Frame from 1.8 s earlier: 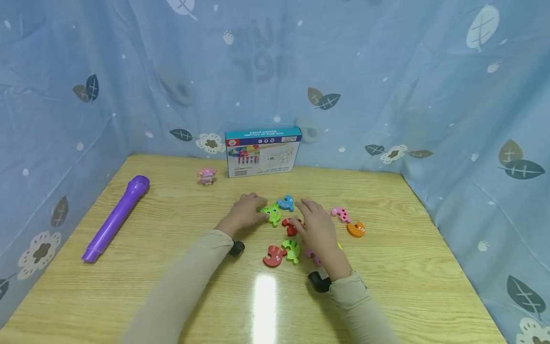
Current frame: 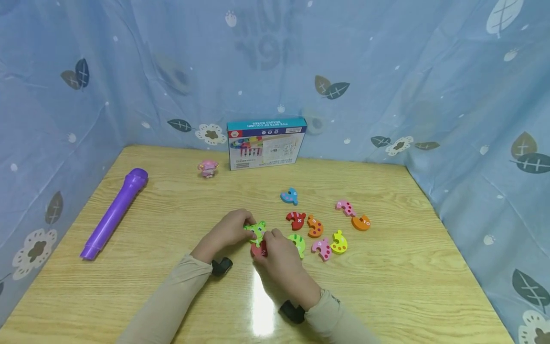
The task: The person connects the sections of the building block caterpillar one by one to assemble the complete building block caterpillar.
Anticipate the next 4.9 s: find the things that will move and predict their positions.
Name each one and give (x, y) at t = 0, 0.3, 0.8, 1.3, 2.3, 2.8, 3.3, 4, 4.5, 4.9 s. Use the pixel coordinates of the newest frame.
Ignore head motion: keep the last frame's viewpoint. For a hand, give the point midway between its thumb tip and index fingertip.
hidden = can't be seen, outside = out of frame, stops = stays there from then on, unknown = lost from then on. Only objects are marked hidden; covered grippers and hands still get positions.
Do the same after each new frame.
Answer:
orange dotted number 3 block: (315, 227) (315, 227) (315, 227) (315, 227) (312, 226) (287, 246) (275, 254) stops
right hand: (260, 252) (259, 253) (259, 255) (263, 254) (310, 228) (285, 246) (272, 260) (284, 247) (311, 237) (330, 238)

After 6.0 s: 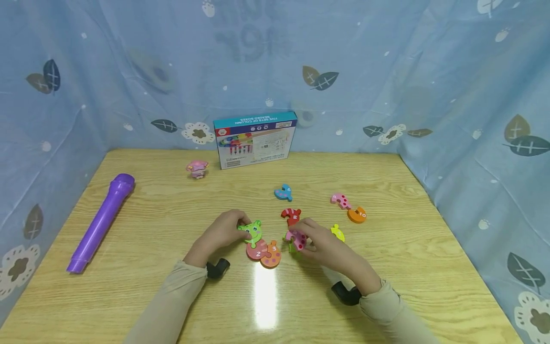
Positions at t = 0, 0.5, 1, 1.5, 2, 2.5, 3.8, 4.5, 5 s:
pink dotted number 4 block: (297, 239) (279, 242) stops
green striped number 5 block: (292, 247) (295, 234) (297, 221) (297, 223) (297, 225) (295, 227) (282, 230) stops
right hand: (295, 243) (276, 244) (274, 244) (286, 232) (302, 224) (294, 230) (284, 234) (328, 225) (333, 211)

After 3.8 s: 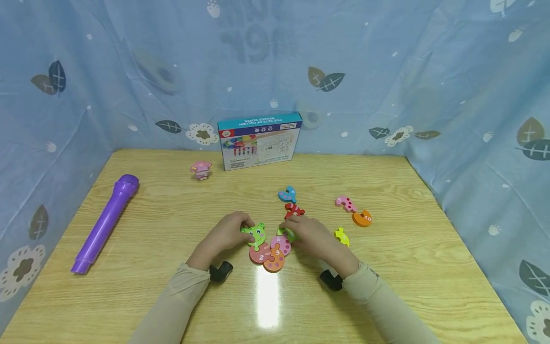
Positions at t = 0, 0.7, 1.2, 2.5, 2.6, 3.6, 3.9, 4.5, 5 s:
blue number 6 block: (288, 195) (288, 195) (288, 195) (292, 196) (295, 203) (302, 241) stops
right hand: (288, 237) (332, 228) (338, 214) (291, 199) (294, 205) (300, 243) (301, 243) (336, 241) (335, 245)

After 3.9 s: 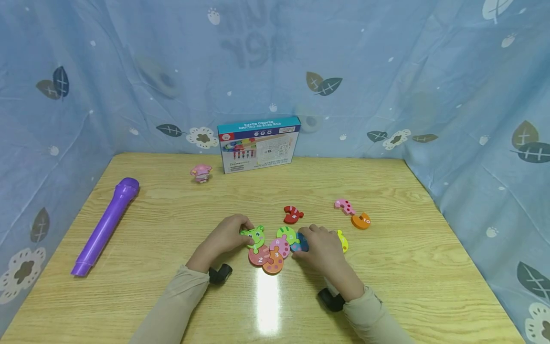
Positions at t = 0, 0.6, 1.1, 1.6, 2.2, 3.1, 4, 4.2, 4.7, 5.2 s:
yellow dotted number 7 block: (344, 243) (338, 240) (337, 243) (320, 250) (313, 249) stops
red striped number 8 block: (293, 215) (293, 215) (293, 215) (293, 215) (293, 215) (293, 215) (293, 213) (300, 217) (315, 230) (318, 238)
right hand: (299, 245) (334, 243) (334, 247) (317, 252) (311, 250) (303, 213) (290, 218) (296, 220) (312, 234) (316, 240)

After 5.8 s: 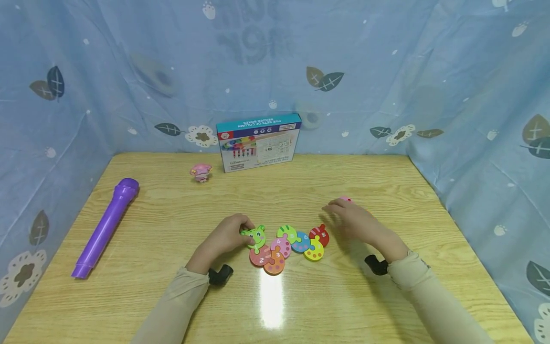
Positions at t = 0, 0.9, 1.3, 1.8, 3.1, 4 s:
pink dotted number 9 block: (345, 200) (340, 205) (329, 216) (325, 226) stops
orange number 10 tail block: (365, 219) (365, 219) (365, 219) (365, 219) (362, 219) (347, 232)
right hand: (333, 219) (337, 205) (328, 216) (324, 226) (363, 220) (346, 232)

